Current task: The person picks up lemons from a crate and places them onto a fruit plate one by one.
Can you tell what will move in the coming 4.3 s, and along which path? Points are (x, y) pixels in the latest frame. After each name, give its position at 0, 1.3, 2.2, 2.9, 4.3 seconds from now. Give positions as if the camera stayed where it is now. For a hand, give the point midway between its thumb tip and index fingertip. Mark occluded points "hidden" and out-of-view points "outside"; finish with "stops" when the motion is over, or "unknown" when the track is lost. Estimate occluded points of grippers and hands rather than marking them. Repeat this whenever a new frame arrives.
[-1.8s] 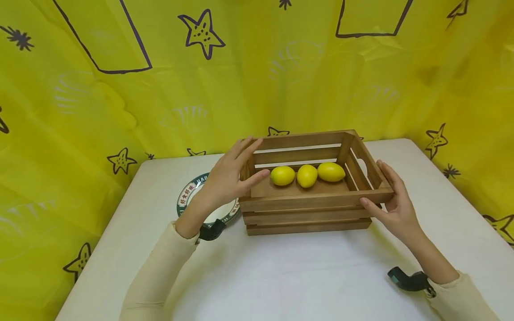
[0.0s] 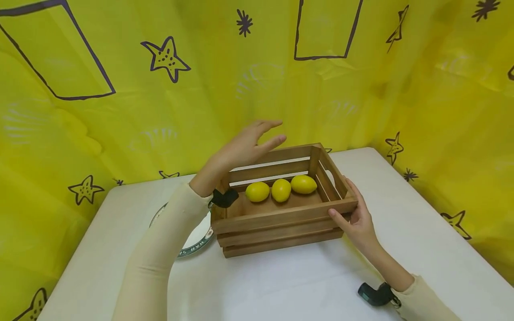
yellow lemon: (304, 185) (304, 185) (307, 187) (308, 190) (310, 170)
left hand: (288, 130) (315, 176) (314, 188) (315, 192) (318, 172)

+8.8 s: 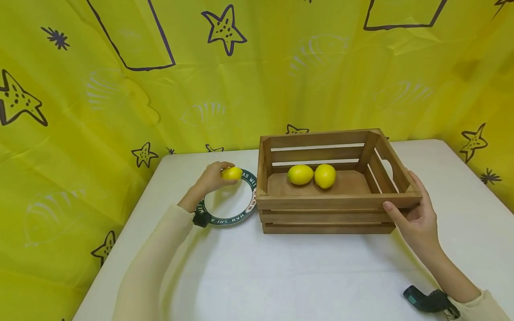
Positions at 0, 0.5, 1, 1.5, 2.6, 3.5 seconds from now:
left hand: (238, 174) (237, 175) (238, 171) (242, 162) (278, 143) (321, 126)

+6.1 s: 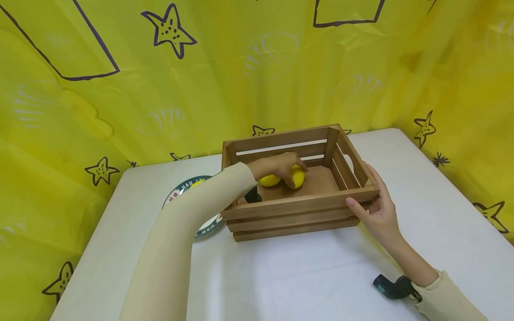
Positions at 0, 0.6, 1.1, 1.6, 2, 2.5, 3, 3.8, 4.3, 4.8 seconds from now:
yellow lemon: (295, 177) (298, 182) (303, 175) (306, 166) (307, 156) (299, 131) (273, 121) (216, 121) (190, 141) (178, 163)
left hand: (305, 180) (307, 187) (313, 178) (316, 169) (318, 160) (312, 132) (287, 121) (231, 119) (202, 139) (188, 162)

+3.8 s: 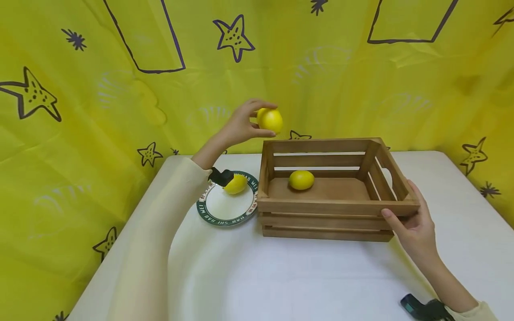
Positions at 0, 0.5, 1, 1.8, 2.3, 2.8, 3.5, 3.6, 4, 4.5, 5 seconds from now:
yellow lemon: (270, 120) (242, 136) (228, 155) (215, 181) (217, 185) (221, 183) (224, 179) stops
left hand: (279, 121) (249, 136) (232, 156) (220, 182) (222, 186) (224, 182) (237, 169) (239, 167) (255, 157) (283, 153) (306, 162)

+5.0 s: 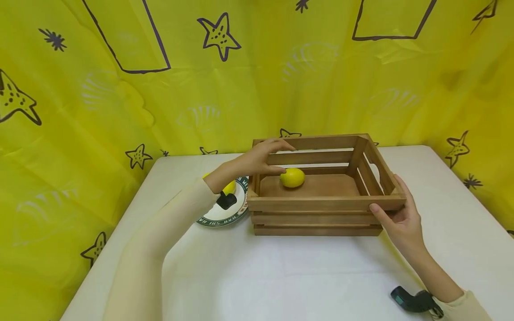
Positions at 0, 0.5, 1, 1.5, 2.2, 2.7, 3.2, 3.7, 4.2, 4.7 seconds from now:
yellow lemon: (292, 177) (292, 177) (292, 177) (294, 180) (291, 185) (295, 178) (298, 168) (282, 144) (255, 148) (220, 162)
left hand: (294, 161) (299, 168) (299, 175) (301, 181) (299, 189) (303, 180) (307, 171) (291, 147) (262, 150) (227, 165)

